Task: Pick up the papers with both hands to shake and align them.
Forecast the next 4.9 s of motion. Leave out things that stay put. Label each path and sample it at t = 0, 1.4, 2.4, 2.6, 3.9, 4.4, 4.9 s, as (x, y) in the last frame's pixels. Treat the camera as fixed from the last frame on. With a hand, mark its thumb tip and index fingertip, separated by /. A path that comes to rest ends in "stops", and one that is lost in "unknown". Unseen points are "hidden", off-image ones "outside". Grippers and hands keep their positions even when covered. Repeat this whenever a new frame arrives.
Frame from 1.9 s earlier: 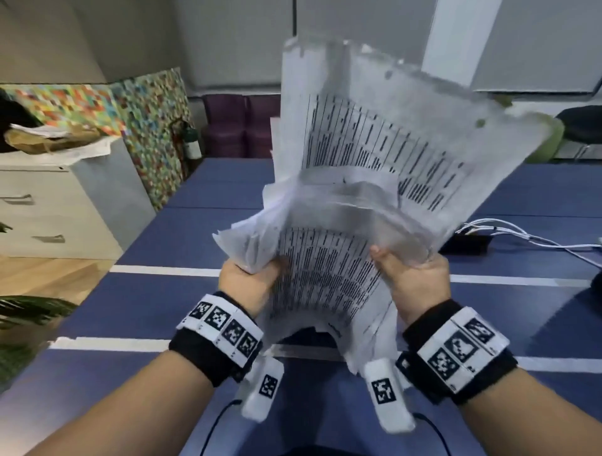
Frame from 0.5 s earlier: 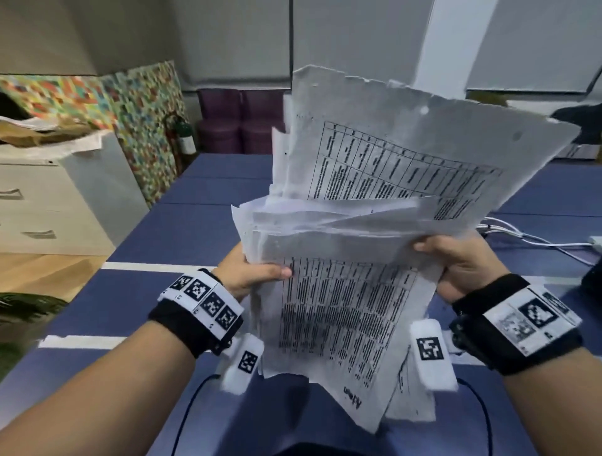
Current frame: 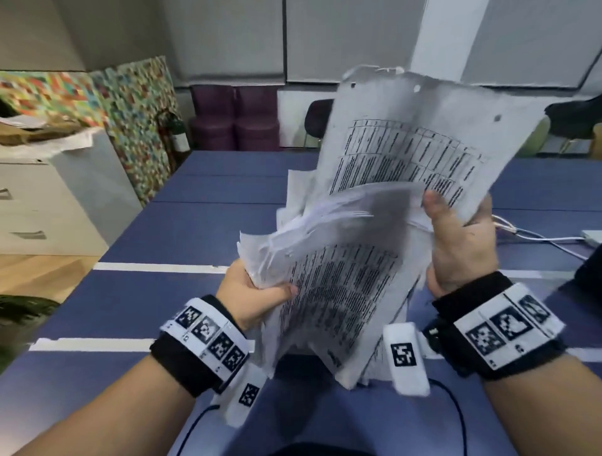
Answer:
stack of printed papers: (353, 259) (344, 262) (346, 271) (353, 268) hidden (312, 267) (277, 270)
left hand: (298, 290)/(294, 258) (285, 271)/(280, 240) (284, 256)/(287, 250) (304, 263)/(294, 248) unknown
right hand: (426, 189)/(451, 170) (431, 190)/(422, 178) (468, 133)/(460, 133) (467, 141)/(453, 136) unknown

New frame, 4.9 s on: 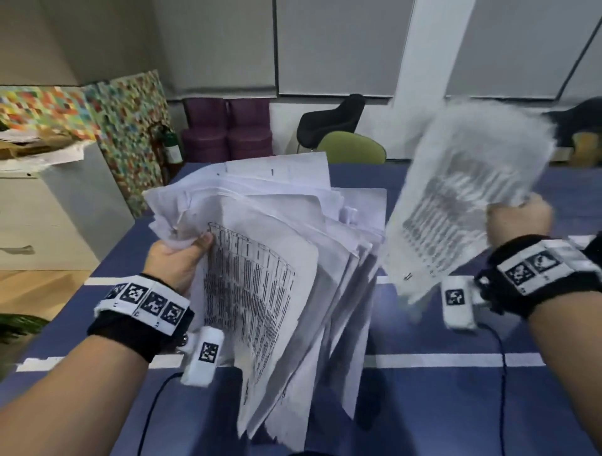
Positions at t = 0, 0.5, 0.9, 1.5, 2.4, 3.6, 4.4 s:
stack of printed papers: (273, 282) (307, 270) (326, 269) (333, 261) (339, 252) (328, 272) (334, 295)
left hand: (214, 228)/(213, 236) (242, 224)/(239, 226) (275, 234)/(262, 234) (301, 276)/(289, 259) (303, 248)/(282, 203) (291, 257)/(278, 251) (295, 238)/(283, 236)
right hand: (493, 198)/(499, 196) (386, 256)/(367, 207) (384, 250)/(390, 236) (370, 254)/(382, 237) (374, 238)/(398, 204) (369, 246)/(374, 242) (392, 227)/(403, 209)

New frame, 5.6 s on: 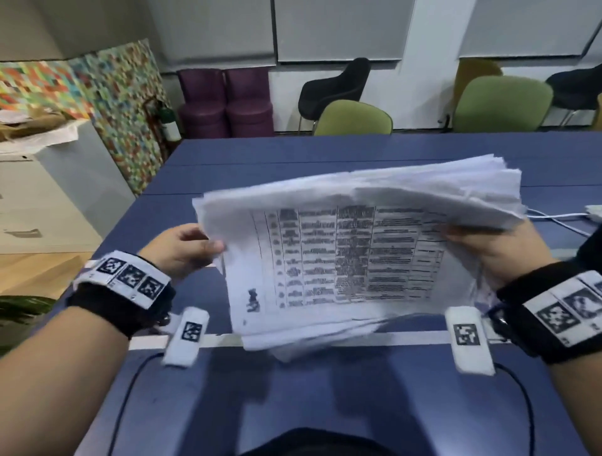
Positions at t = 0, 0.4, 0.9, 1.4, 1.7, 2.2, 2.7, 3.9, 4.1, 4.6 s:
stack of printed papers: (353, 252) (335, 236) (331, 265) (334, 258) (324, 266) (324, 242) (299, 246) (344, 277) (343, 267) (318, 253)
left hand: (231, 252)/(230, 237) (270, 267)/(258, 258) (265, 262)/(249, 245) (252, 221)/(247, 234) (269, 259)/(252, 241) (263, 226)/(261, 211) (253, 202)/(249, 194) (238, 243)/(256, 256) (266, 269)/(267, 261) (251, 291)/(248, 287)
right hand: (435, 234)/(443, 213) (403, 274)/(415, 256) (395, 277)/(407, 263) (407, 226)/(423, 219) (385, 273)/(422, 203) (402, 238)/(434, 194) (342, 341)/(382, 230) (423, 254)/(413, 258) (415, 258)/(416, 259) (378, 279)/(386, 265)

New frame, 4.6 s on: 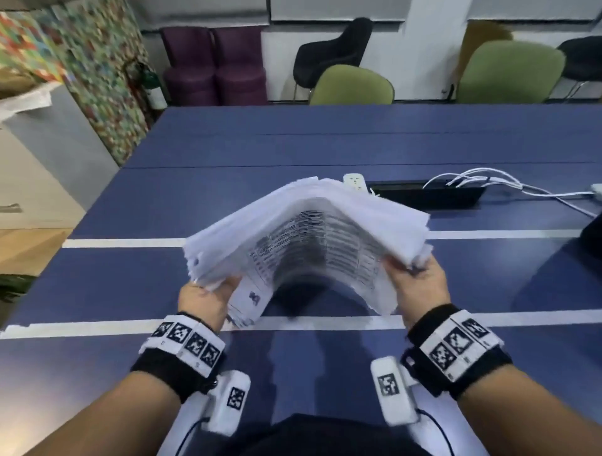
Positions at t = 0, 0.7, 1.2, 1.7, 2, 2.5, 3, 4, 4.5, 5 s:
stack of printed papers: (312, 235) (310, 250) (308, 246) (307, 245) (307, 240) (318, 245) (318, 272) (323, 270) (314, 274) (308, 274)
left hand: (239, 276)/(236, 271) (242, 260)/(220, 238) (212, 212)/(210, 206) (212, 219)/(212, 221) (213, 208)/(200, 218) (248, 253)/(242, 239) (266, 253)/(252, 233) (241, 275)/(236, 256) (207, 237)/(219, 238) (241, 289)/(217, 234)
right hand: (377, 263)/(386, 249) (378, 244)/(395, 226) (402, 190)/(407, 202) (415, 203)/(419, 203) (397, 209)/(408, 195) (392, 236)/(418, 210) (380, 261)/(382, 235) (389, 279)/(400, 261) (409, 231)/(408, 249) (411, 207)/(422, 245)

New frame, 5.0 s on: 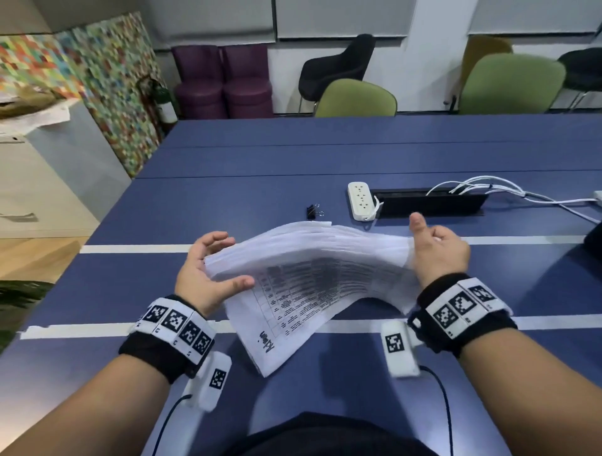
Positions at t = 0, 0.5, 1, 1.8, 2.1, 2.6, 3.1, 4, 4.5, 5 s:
stack of printed papers: (315, 275) (336, 250) (319, 250) (334, 264) (332, 271) (327, 261) (323, 264) (317, 261) (328, 246) (341, 226)
left hand: (253, 287)/(230, 237) (254, 234)/(251, 219) (239, 225)/(236, 207) (268, 285)/(259, 276) (256, 291)/(254, 287) (249, 271)/(253, 252) (226, 232)/(237, 240) (234, 259)/(220, 237) (292, 210)/(287, 210) (265, 168)/(226, 144)
right hand: (413, 211)/(424, 247) (448, 180)/(437, 209) (403, 262)/(473, 232) (388, 286)/(401, 270) (388, 290)/(408, 264) (394, 269)/(399, 257) (388, 271)/(411, 248) (396, 249)/(405, 223) (361, 238)/(383, 160) (382, 201)/(388, 187)

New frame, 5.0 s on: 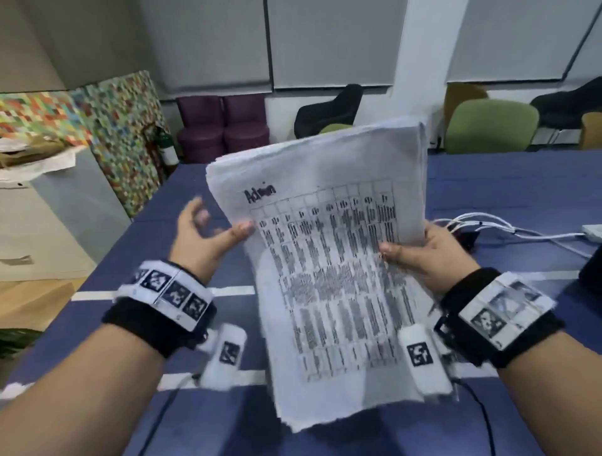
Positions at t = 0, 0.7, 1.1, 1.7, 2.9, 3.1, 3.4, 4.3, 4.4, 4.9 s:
stack of printed papers: (334, 273) (341, 273) (338, 270) (349, 259) (336, 310) (340, 318) (342, 303) (342, 296) (341, 301) (339, 301)
left hand: (258, 221)/(222, 195) (301, 253)/(290, 209) (300, 218)/(307, 201) (310, 222)/(313, 215) (297, 264)/(277, 218) (292, 288)/(274, 246) (305, 283)/(298, 268) (296, 271)/(295, 246) (305, 281)/(302, 258) (296, 271)/(292, 272)
right hand: (372, 248)/(378, 234) (387, 236)/(412, 202) (391, 215)/(390, 184) (394, 208)/(434, 175) (385, 241)/(389, 219) (391, 238)/(396, 224) (387, 259)/(412, 228) (378, 258)/(389, 247) (371, 267)/(383, 257) (365, 274)/(378, 260)

